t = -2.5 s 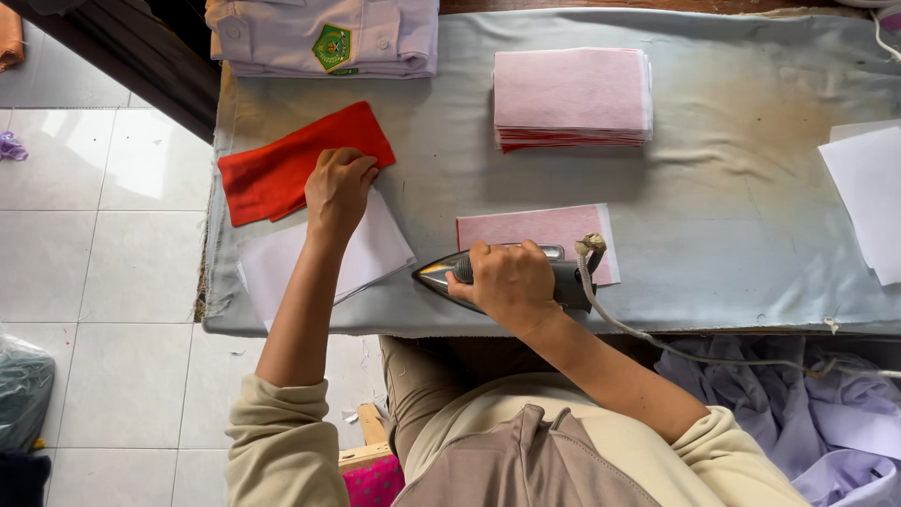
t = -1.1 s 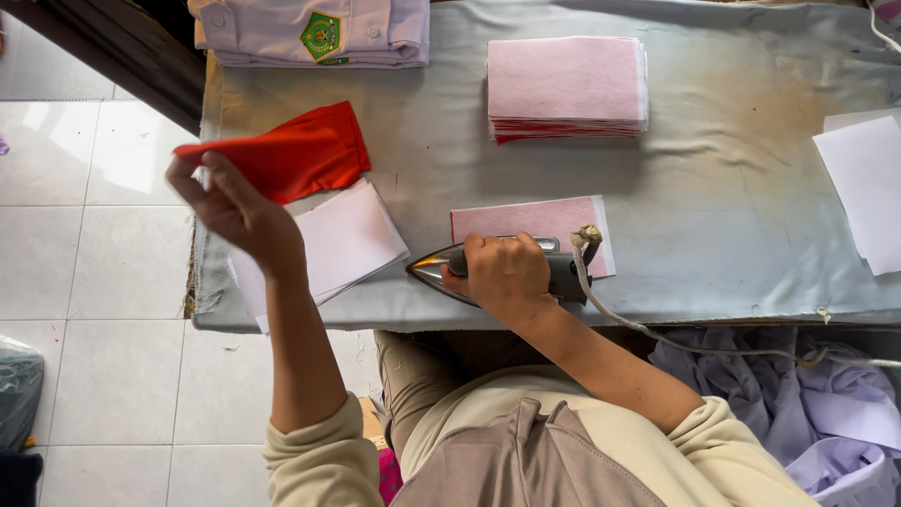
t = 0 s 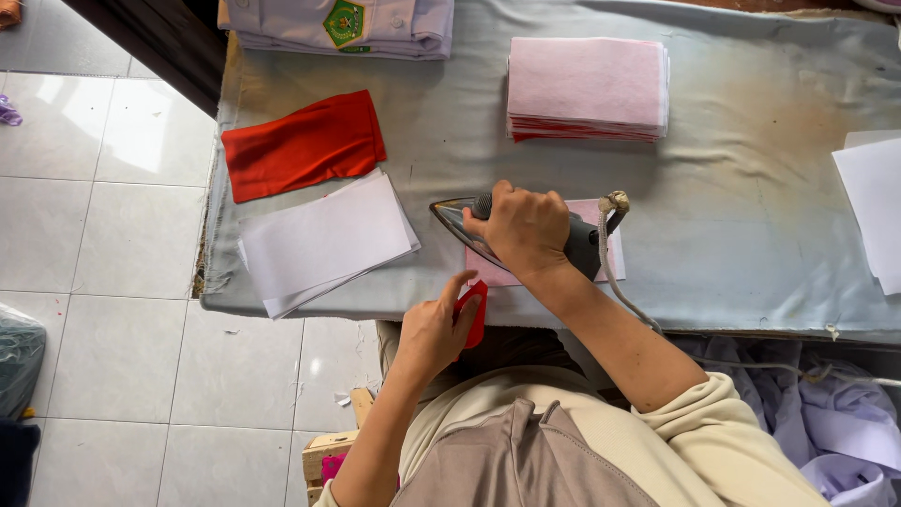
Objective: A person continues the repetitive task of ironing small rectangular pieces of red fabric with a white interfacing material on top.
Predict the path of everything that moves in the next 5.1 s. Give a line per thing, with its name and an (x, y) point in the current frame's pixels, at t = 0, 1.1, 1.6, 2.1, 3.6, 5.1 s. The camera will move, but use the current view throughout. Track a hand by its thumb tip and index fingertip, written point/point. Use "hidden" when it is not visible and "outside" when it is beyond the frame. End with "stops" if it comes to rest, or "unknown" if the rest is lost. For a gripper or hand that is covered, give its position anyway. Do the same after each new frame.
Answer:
grey electric iron: (524, 235) (575, 253) (618, 252) (760, 245) stops
red fabric rectangle: (473, 313) (472, 314) (477, 319) (530, 359) (547, 243) (541, 241)
left hand: (476, 298)/(471, 278) (472, 300)/(470, 267) (476, 301)/(482, 271) (518, 353)/(546, 311) (488, 216)/(478, 219) (359, 243)/(361, 231)
right hand: (460, 221)/(505, 213) (513, 236)/(563, 228) (559, 228)/(609, 223) (705, 195)/(789, 175) (612, 207)/(614, 211) (596, 264)/(624, 238)

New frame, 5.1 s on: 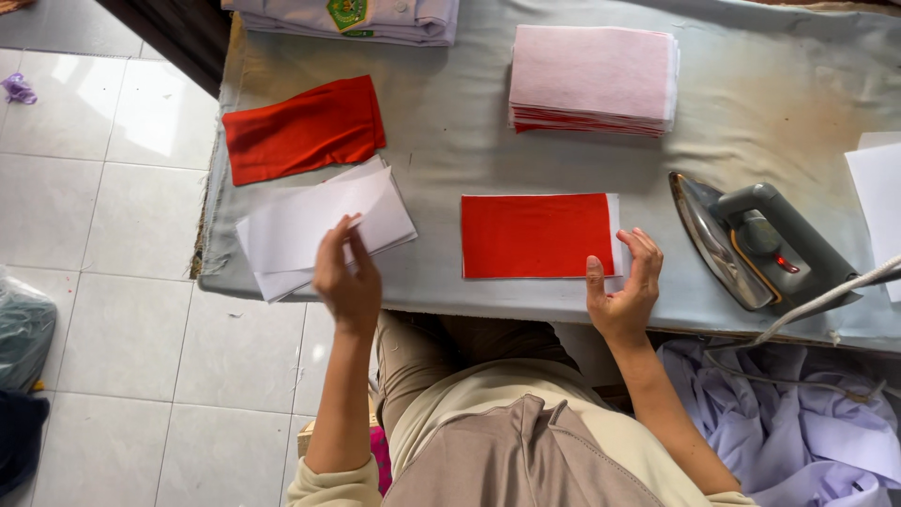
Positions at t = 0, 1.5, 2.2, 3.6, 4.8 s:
grey electric iron: (760, 246) (760, 246) (760, 246) (760, 246) (609, 243)
white interfacing sheet: (317, 225) (543, 234) (542, 237) (522, 237) (522, 237)
left hand: (352, 231)/(354, 219) (472, 209)/(464, 199) (472, 207)/(463, 193) (502, 242)/(499, 202) (504, 248)/(493, 201)
right hand: (591, 260)/(621, 235) (600, 226)/(622, 216) (606, 232)/(628, 212) (601, 233)/(638, 207) (562, 200)/(608, 213)

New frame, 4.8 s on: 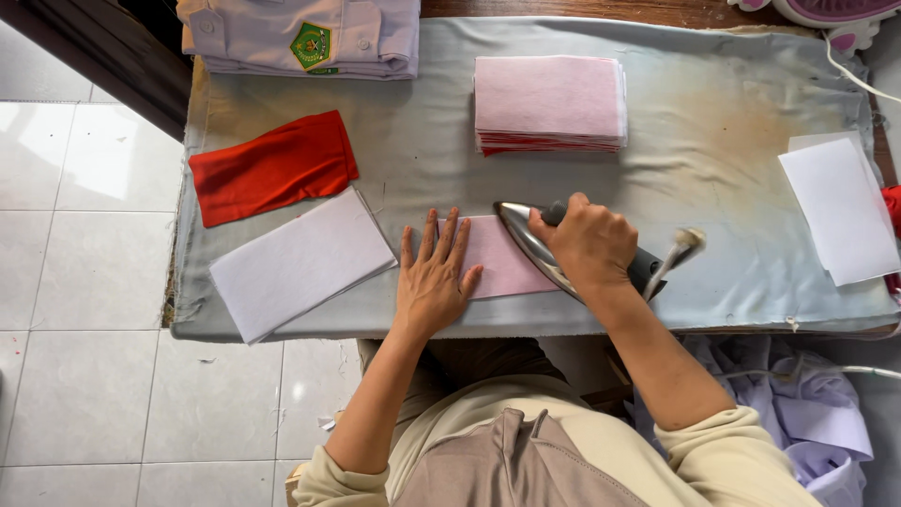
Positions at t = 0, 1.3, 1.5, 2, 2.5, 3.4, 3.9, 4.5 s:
grey electric iron: (580, 253) (575, 244) (576, 244) (577, 242) (639, 247) (541, 254) stops
left hand: (482, 266)/(467, 222) (481, 265)/(463, 218) (480, 265)/(463, 218) (481, 266)/(462, 219) (470, 275)/(452, 229) stops
right hand: (532, 216)/(576, 225) (530, 213)/(574, 220) (529, 213)/(573, 220) (527, 211)/(575, 216) (592, 200)/(636, 214) (499, 225)/(539, 230) stops

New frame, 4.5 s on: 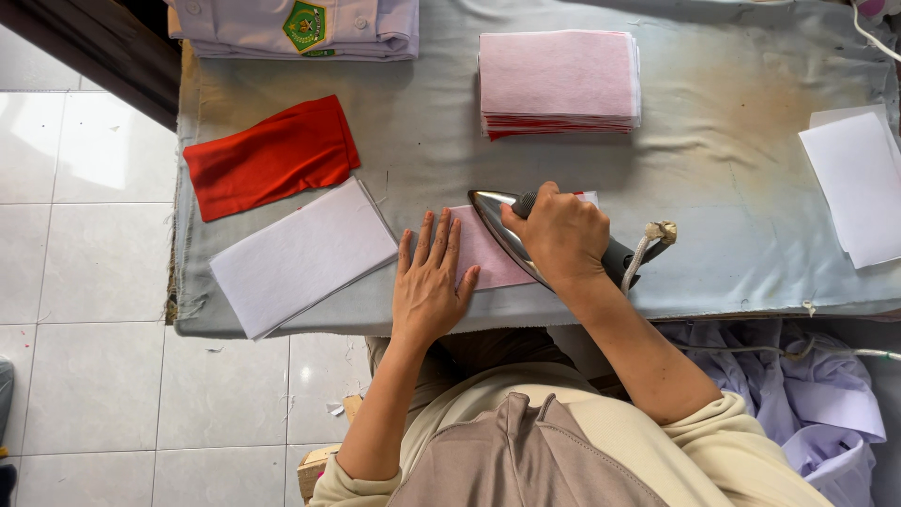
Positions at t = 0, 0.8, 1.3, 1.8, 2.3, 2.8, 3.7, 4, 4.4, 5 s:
grey electric iron: (552, 242) (517, 246) (509, 236) (502, 230) (498, 228) (515, 256) (481, 253) (480, 250) (484, 267) (492, 288)
left hand: (480, 267)/(457, 221) (458, 283)/(450, 257) (456, 280)/(449, 255) (455, 281)/(448, 256) (452, 283)/(451, 269) (440, 288)/(445, 284) (409, 296)/(423, 297) (410, 296)/(424, 297) (395, 299)/(416, 297) (351, 211)/(345, 194)
right hand: (506, 210)/(548, 215) (471, 218)/(514, 220) (464, 212)/(506, 215) (459, 207)/(499, 209) (452, 203)/(493, 202) (469, 225)/(510, 225) (434, 230)/(471, 232) (434, 229)/(470, 229) (427, 250)/(469, 241) (435, 279)/(472, 275)

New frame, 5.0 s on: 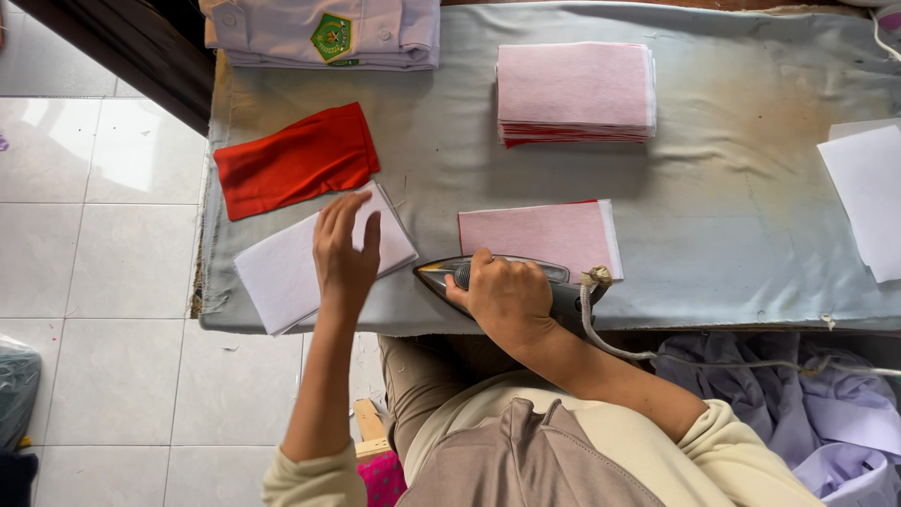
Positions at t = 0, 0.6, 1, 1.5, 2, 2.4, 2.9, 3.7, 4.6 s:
grey electric iron: (507, 290) (511, 292) (515, 291) (543, 243) (543, 241) (541, 240) (587, 246) (778, 235) (778, 235)
red fabric rectangle: (296, 161) (296, 161) (296, 161) (297, 157) (292, 155) (271, 164) (272, 164) (567, 375) (545, 253)
left hand: (372, 212)/(367, 195) (355, 181)/(356, 171) (347, 180)/(345, 173) (346, 179)/(340, 178) (302, 165)/(311, 168) (247, 177)/(256, 172) (255, 180)/(261, 174) (579, 341)/(594, 335) (482, 233)/(472, 233)
right hand: (450, 281)/(487, 278) (454, 280)/(487, 277) (457, 287)/(493, 281) (489, 226)/(530, 223) (487, 225)/(529, 221) (487, 224)/(528, 222) (531, 216)/(575, 215) (580, 405)/(544, 321) (601, 206)/(607, 211)

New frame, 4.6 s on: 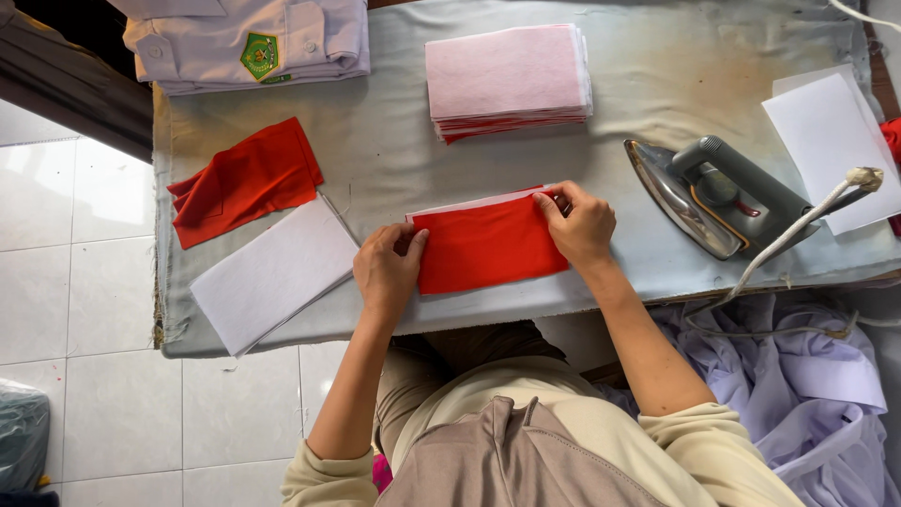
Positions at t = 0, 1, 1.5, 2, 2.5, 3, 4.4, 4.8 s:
red fabric rectangle: (489, 244) (482, 240) (481, 243) (481, 241) (467, 240) stops
white interfacing sheet: (277, 275) (277, 275) (277, 275) (277, 275) (277, 275) (261, 270) (438, 360) (481, 298)
left hand: (422, 231)/(413, 233) (410, 248)/(398, 236) (429, 263)/(407, 240) (448, 266)/(421, 236) (382, 273)/(370, 252) (318, 274)/(318, 274) (427, 302)/(433, 278) (383, 297)/(431, 294)
right hand: (540, 191)/(547, 195) (540, 182)/(550, 187) (542, 186)/(554, 189) (544, 185)/(558, 185) (504, 252)/(523, 200) (577, 222)/(588, 211) (477, 339)/(499, 288) (537, 255)/(553, 272)

